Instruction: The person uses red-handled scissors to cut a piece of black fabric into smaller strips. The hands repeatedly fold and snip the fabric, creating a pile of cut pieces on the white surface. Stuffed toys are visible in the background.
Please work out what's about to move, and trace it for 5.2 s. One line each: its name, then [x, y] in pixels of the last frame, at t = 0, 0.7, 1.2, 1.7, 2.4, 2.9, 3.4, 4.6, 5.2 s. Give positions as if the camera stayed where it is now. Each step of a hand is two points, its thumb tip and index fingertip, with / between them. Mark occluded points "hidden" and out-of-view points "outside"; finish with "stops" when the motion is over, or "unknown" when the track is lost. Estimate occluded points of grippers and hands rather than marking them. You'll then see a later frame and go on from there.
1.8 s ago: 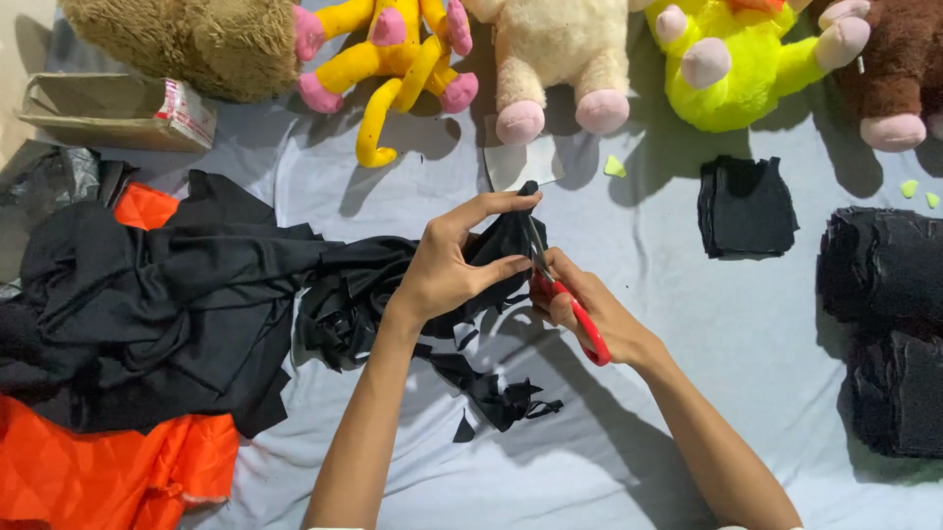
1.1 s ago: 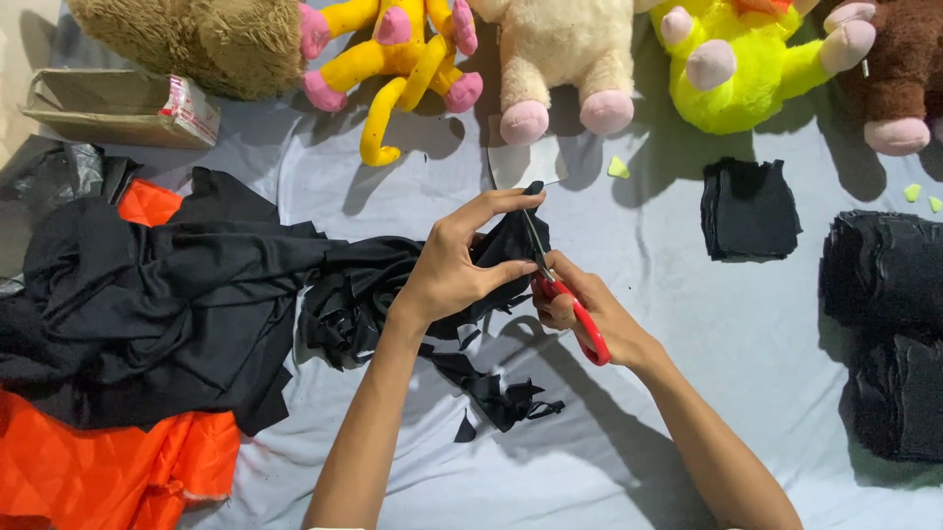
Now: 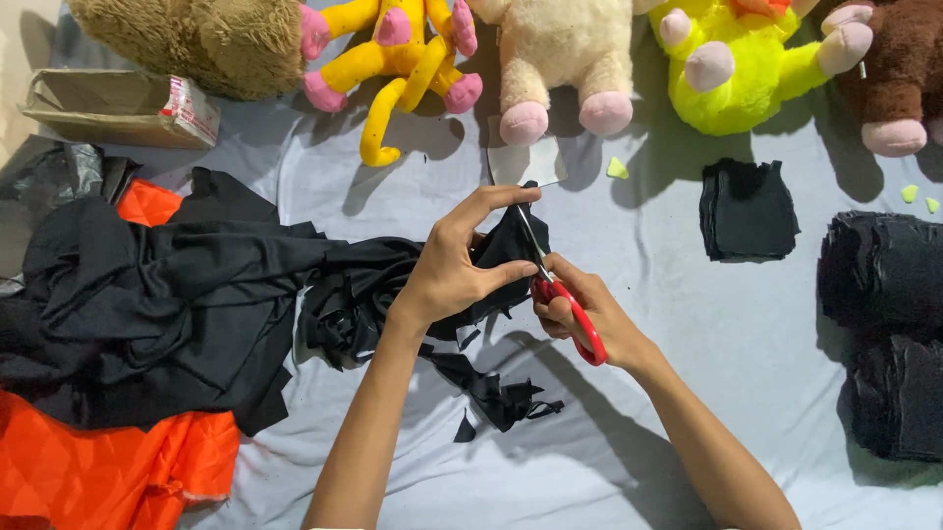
red-handled scissors: [558, 293] [557, 290] [562, 287] [560, 292] [564, 293] [575, 284] [577, 277] [564, 296] [564, 294]
black fabric piece: [501, 253] [503, 253] [502, 262] [499, 266] [497, 274] [496, 276] [502, 266] [503, 257] [504, 258]
left hand: [538, 267]/[538, 192] [542, 267]/[541, 193] [519, 239]/[523, 193] [512, 250]/[516, 193] [509, 252]/[516, 205] [508, 267]/[509, 207] [518, 274]/[537, 247] [535, 271]/[545, 203] [540, 269]/[547, 201]
right hand: [550, 309]/[525, 291] [547, 306]/[529, 294] [559, 301]/[537, 294] [554, 304]/[536, 301] [560, 306]/[541, 304] [567, 295]/[555, 295] [569, 283]/[555, 285] [554, 300]/[539, 303] [558, 310]/[543, 305]

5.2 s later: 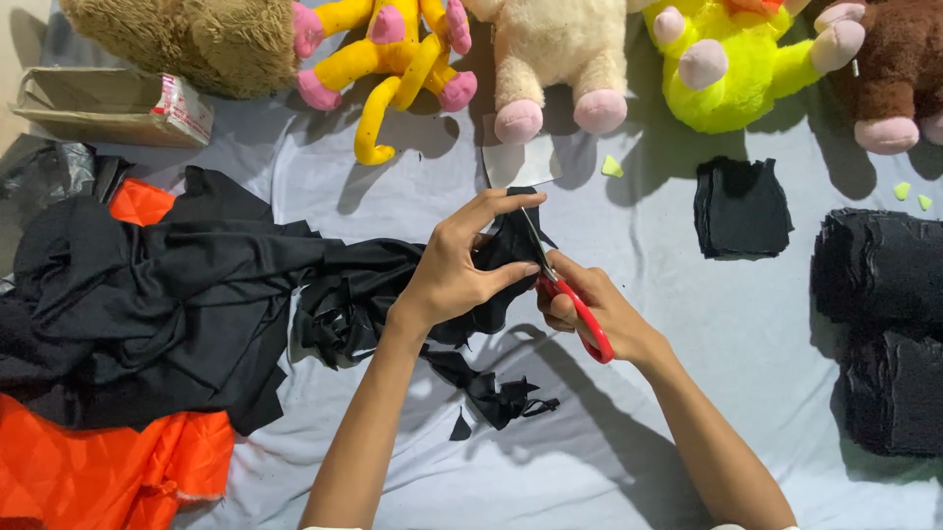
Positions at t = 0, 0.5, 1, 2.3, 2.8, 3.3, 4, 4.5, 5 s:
black fabric piece: [501, 255] [505, 255] [506, 252] [514, 258] [514, 258] [517, 259] [518, 267] stops
left hand: [537, 266]/[544, 197] [542, 267]/[544, 188] [543, 258]/[539, 185] [532, 274]/[537, 175] [551, 262]/[542, 170] [544, 249]/[543, 168] [539, 238]/[541, 176] [535, 240]/[541, 179] [541, 245]/[545, 181]

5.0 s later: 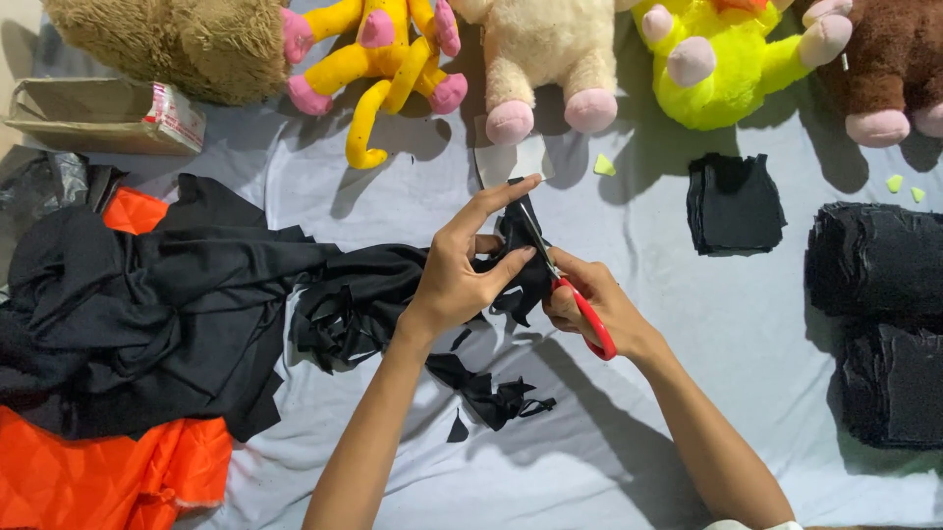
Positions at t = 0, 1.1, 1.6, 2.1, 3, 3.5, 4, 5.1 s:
red-handled scissors: [564, 284] [564, 284] [565, 284] [566, 287] [566, 287] [564, 288] [568, 291] [567, 308]
black fabric piece: [517, 268] [520, 266] [521, 266] [521, 265] [521, 265] [522, 267] [514, 269] [501, 293]
left hand: [533, 245]/[535, 181] [541, 250]/[539, 180] [540, 251]/[539, 180] [537, 252]/[537, 179] [540, 260]/[541, 182] [541, 266]/[542, 185] [530, 278]/[543, 201] [517, 307]/[546, 241]
right hand: [551, 289]/[534, 290] [550, 287]/[528, 286] [550, 289]/[529, 289] [553, 285]/[525, 288] [554, 279]/[529, 291] [549, 283]/[526, 288] [558, 287]/[547, 305] [553, 307]/[550, 324]

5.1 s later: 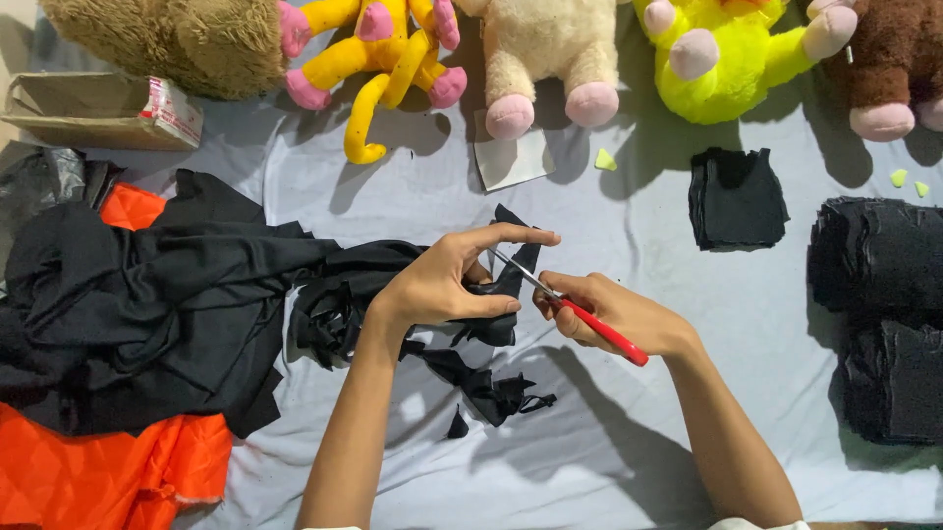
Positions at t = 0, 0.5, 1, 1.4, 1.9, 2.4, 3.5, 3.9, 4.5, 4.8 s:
red-handled scissors: [566, 305] [567, 312] [567, 312] [567, 313] [568, 316] [566, 314] [595, 258] [585, 256] [602, 265] [608, 261]
black fabric piece: [500, 290] [494, 301] [493, 302] [495, 303] [494, 305] [493, 305] [485, 280] [494, 270] [503, 250] [506, 247]
left hand: [515, 304]/[544, 237] [509, 318]/[547, 255] [509, 321]/[547, 257] [509, 322]/[550, 259] [507, 325]/[551, 261] [510, 323]/[551, 258] [501, 250]/[494, 172] [495, 242]/[502, 190] [523, 271]/[523, 184] [526, 267]/[523, 173]
right hand: [551, 304]/[549, 321] [553, 317]/[565, 337] [550, 321]/[570, 338] [548, 324]/[567, 337] [546, 327]/[570, 340] [545, 324]/[570, 336] [564, 249]/[574, 253] [534, 278]/[572, 258] [550, 266]/[589, 256] [559, 258]/[597, 256]

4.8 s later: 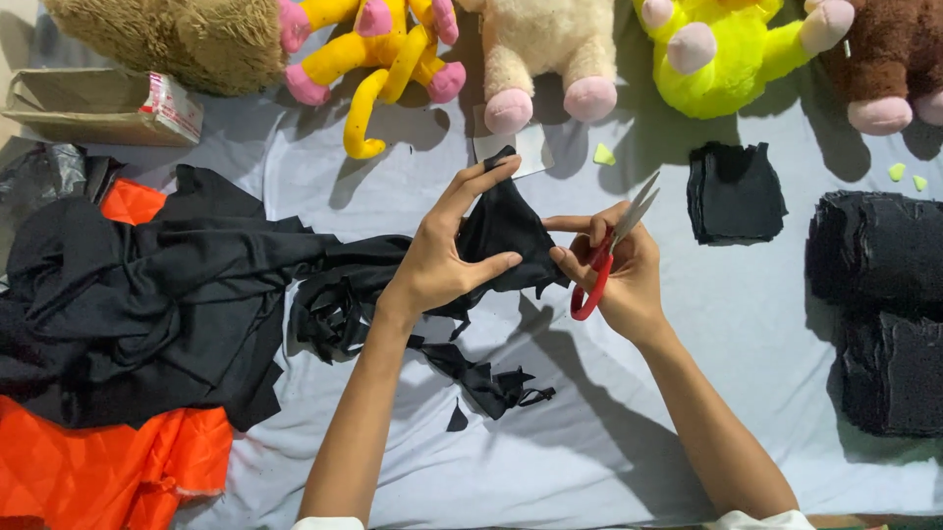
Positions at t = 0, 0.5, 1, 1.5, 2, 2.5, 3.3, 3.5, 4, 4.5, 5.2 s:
red-handled scissors: [606, 250] [604, 243] [602, 269] [541, 304] [564, 282] [563, 281] [561, 289] [559, 289] [564, 282] stops
black fabric piece: [504, 237] [508, 250] [479, 244] [476, 239] [501, 230] [501, 240] [495, 228] [496, 227] [501, 224] [505, 225] [497, 224]
left hand: [524, 257]/[520, 162] [527, 262]/[537, 208] [477, 213]/[461, 152] [477, 212]/[444, 155] [484, 201]/[444, 143] [475, 204]/[488, 195] [533, 229]/[522, 169] stops
right hand: [557, 248]/[595, 246] [554, 240]/[592, 232] [594, 254]/[563, 256] [543, 272]/[514, 319] [574, 266]/[526, 281] [571, 273]/[531, 285] [554, 282]/[522, 285] [550, 285]/[524, 286] [556, 282]/[531, 282] [553, 274]/[537, 285] [555, 279]/[537, 291]

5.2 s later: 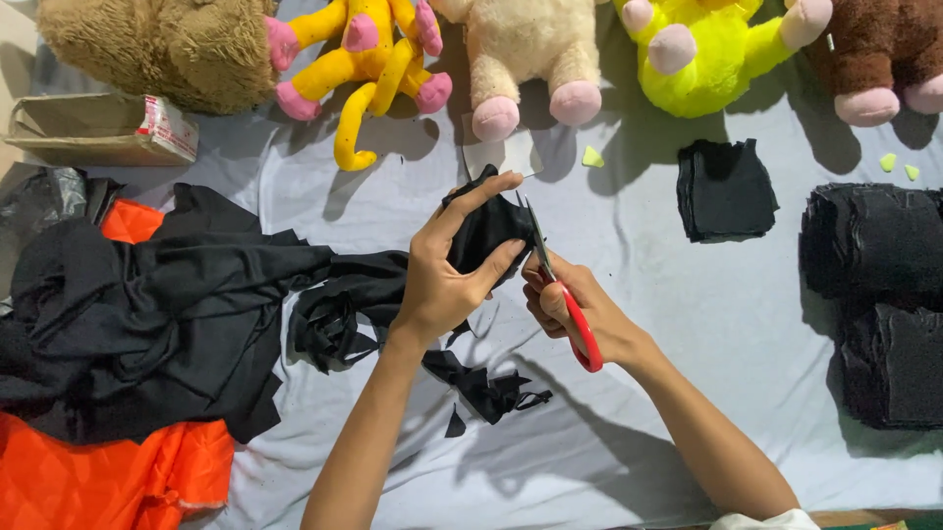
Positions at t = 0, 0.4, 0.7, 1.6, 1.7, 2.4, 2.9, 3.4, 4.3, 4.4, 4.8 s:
black fabric piece: [486, 234] [480, 233] [476, 232] [470, 238] [469, 237] [472, 241] [471, 238] [473, 241] [476, 243] [470, 239] [472, 251]
left hand: [524, 240]/[513, 179] [522, 241]/[506, 178] [519, 250]/[507, 175] [510, 259]/[509, 181] [511, 257]/[508, 178] [513, 265]/[513, 186] [514, 253]/[510, 183] [503, 253]/[513, 181] [511, 255]/[515, 181] [504, 243]/[496, 169] [493, 237]/[485, 187]
right hand: [547, 285]/[531, 297] [540, 293]/[529, 301] [544, 293]/[530, 305] [526, 294]/[525, 309] [525, 293]/[527, 307] [526, 282]/[526, 304] [530, 292]/[528, 309] [529, 289]/[518, 308] [532, 290]/[524, 308] stops

